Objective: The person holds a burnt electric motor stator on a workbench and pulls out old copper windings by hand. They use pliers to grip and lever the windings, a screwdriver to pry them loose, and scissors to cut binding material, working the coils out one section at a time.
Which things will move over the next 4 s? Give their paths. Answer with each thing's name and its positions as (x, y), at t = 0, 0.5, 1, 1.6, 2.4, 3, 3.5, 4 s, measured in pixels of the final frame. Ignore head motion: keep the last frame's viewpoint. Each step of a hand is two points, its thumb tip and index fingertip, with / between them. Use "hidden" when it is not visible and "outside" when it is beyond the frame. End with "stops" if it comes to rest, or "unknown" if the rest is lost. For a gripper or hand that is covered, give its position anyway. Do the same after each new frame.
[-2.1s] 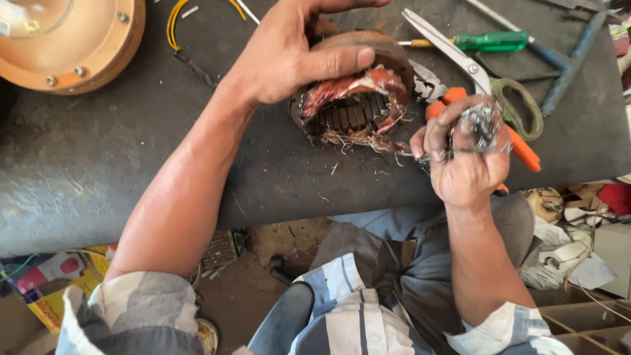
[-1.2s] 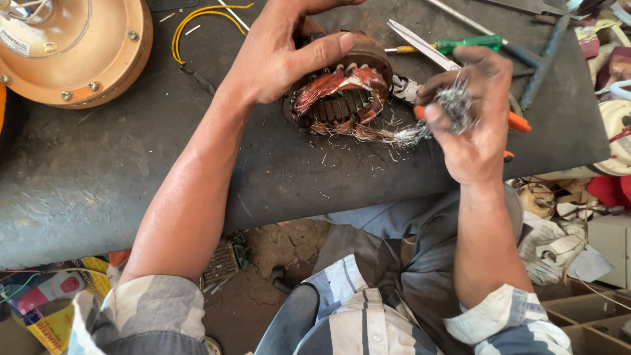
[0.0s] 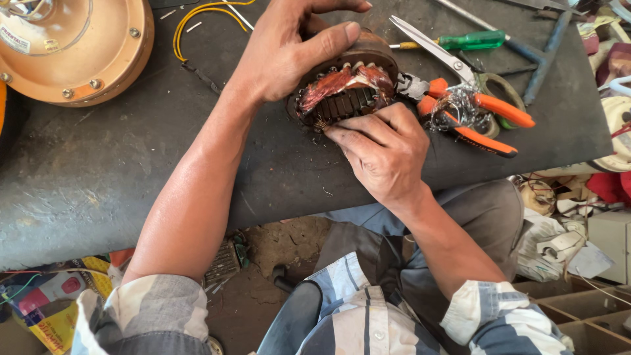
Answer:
left hand: (352, 34)/(356, 2) (353, 32)/(353, 5) (344, 28)/(352, 4) (347, 29)/(352, 10) (353, 37)/(360, 14) (360, 37)/(365, 16) stops
right hand: (335, 133)/(329, 128) (344, 145)/(339, 142) (335, 165)/(333, 160) (343, 137)/(334, 129) (333, 136)/(337, 100) (340, 123)/(344, 97) (341, 127)/(337, 113) (327, 140)/(330, 109)

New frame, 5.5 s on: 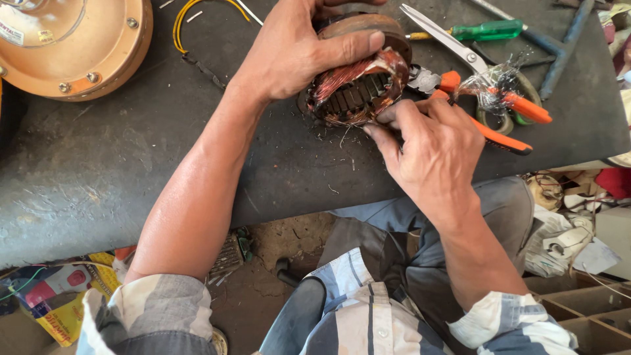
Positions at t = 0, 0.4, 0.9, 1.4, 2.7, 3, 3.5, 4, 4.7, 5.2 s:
burnt motor stator with copper windings: (356, 71) (357, 71) (344, 79) (332, 109) (359, 65) (362, 69) (357, 78) (347, 103) (350, 101) (343, 101)
tangled bundle of old winding wire: (493, 87) (478, 96) (434, 120) (383, 147) (383, 147) (383, 147) (383, 147) (383, 147) (383, 147) (295, 217)
left hand: (374, 47)/(376, 2) (376, 43)/(370, 17) (356, 37)/(367, 5) (355, 34)/(341, 24) (359, 60)/(359, 6) (372, 64)/(370, 2) (352, 56)/(353, 31) (364, 42)/(360, 58) (359, 0)/(359, 20) (370, 65)/(385, 22)
right hand: (370, 127)/(391, 122) (375, 127)/(390, 124) (405, 98)/(433, 60) (349, 159)/(392, 107) (369, 99)/(402, 46) (370, 147)/(429, 54) (372, 155)/(424, 55) (369, 156)/(406, 104) (373, 189)/(397, 140) (288, 255)/(288, 206)

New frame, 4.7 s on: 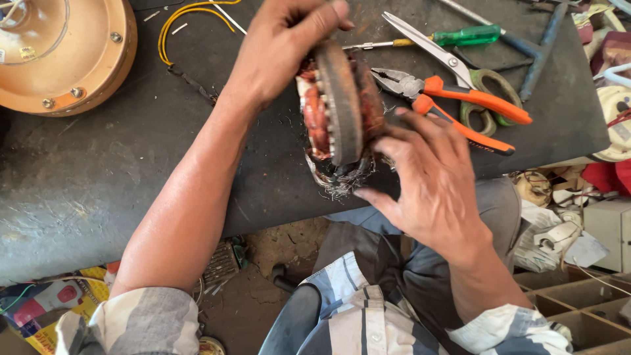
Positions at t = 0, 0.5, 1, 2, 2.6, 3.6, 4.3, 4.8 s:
burnt motor stator with copper windings: (338, 106) (330, 107) (318, 113) (311, 114) (309, 108) stops
tangled bundle of old winding wire: (341, 183) (285, 225) (234, 189) stops
green-handled scissors: (457, 67) (457, 67) (457, 67) (457, 67) (457, 67) (513, 88) (485, 198) (412, 225)
left hand: (343, 9)/(344, 28) (355, 72)/(368, 30) (321, 109)/(368, 48) (293, 119)/(358, 40) (295, 126)/(359, 46) (302, 130)/(369, 45) (301, 130)/(368, 42) (306, 134)/(368, 45)
right hand: (364, 193)/(385, 144) (281, 262)/(279, 213) (356, 204)/(351, 191) (334, 183)/(344, 141) (415, 119)/(435, 82) (546, 122)/(563, 62) (520, 260)/(493, 194) (453, 266)/(416, 225)

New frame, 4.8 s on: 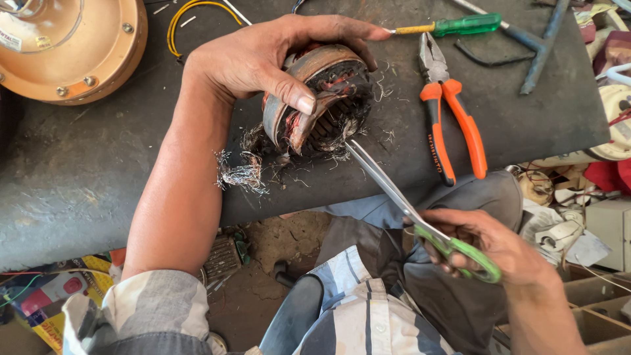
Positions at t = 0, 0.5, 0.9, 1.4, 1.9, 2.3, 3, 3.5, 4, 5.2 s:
green-handled scissors: (414, 217) (419, 217) (414, 216) (414, 218) (403, 216) (369, 194) (354, 170) (367, 187) (480, 115) (439, 71)
left hand: (310, 125)/(372, 38) (310, 134)/(377, 47) (314, 132)/(380, 46) (312, 133)/(378, 47) (317, 125)/(377, 41) (328, 108)/(380, 35) (348, 88)/(389, 37) (350, 87)/(388, 28) (354, 82)/(392, 28) (359, 94)/(402, 31)
right hand: (454, 259)/(417, 220) (462, 257)/(425, 225) (458, 258)/(416, 228) (459, 255)/(424, 226) (425, 259)/(395, 217) (387, 242)/(359, 199) (380, 207)/(346, 180) (396, 238)/(355, 194) (485, 172)/(503, 109) (324, 164)/(332, 161)

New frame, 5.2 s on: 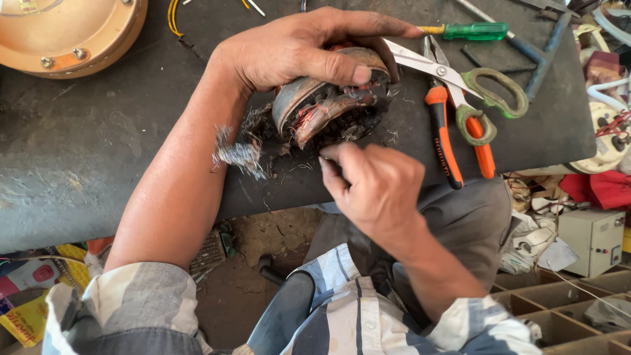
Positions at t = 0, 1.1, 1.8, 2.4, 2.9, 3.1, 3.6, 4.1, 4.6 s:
burnt motor stator with copper windings: (331, 96) (336, 96) (334, 95) (333, 89) (325, 83) (325, 83) (327, 84) (323, 83) (324, 89)
green-handled scissors: (448, 75) (448, 75) (448, 75) (448, 75) (447, 68) (446, 64) (448, 68) (477, 115) (393, 230)
left hand: (367, 91)/(412, 32) (370, 101)/(419, 43) (368, 95)/(415, 38) (367, 74)/(406, 30) (344, 33)/(385, 13) (349, 36)/(391, 15) (347, 40)/(392, 19) (340, 33)/(387, 5) (347, 52)/(390, 26)
right hand: (323, 161)/(332, 158) (371, 134)/(370, 130) (326, 191)/(331, 150) (378, 170)/(379, 144) (454, 123)/(471, 69) (468, 113)/(486, 65) (479, 110)/(484, 61) (496, 180)/(501, 123) (439, 284)/(399, 233)

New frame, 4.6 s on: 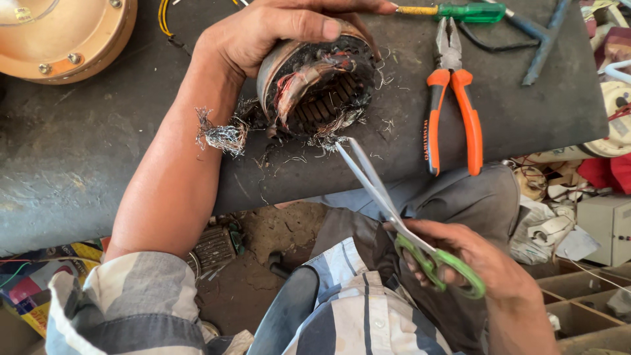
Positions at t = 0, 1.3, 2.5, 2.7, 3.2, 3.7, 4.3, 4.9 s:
green-handled scissors: (395, 221) (358, 206) (351, 193) (475, 155) (473, 59) stops
left hand: (337, 41)/(381, 12) (333, 29)/(381, 0) (342, 55)/(388, 15) (341, 49)/(384, 16) (341, 54)/(393, 14) (344, 56)/(387, 11) (347, 53)/(393, 3) (345, 60)/(396, 14)
right hand: (445, 274)/(405, 225) (365, 257)/(345, 199) (351, 242)/(343, 187) (457, 181)/(467, 149) (451, 126)/(458, 66) (337, 143)/(340, 116) (364, 111)/(364, 97) (326, 149)/(320, 129)

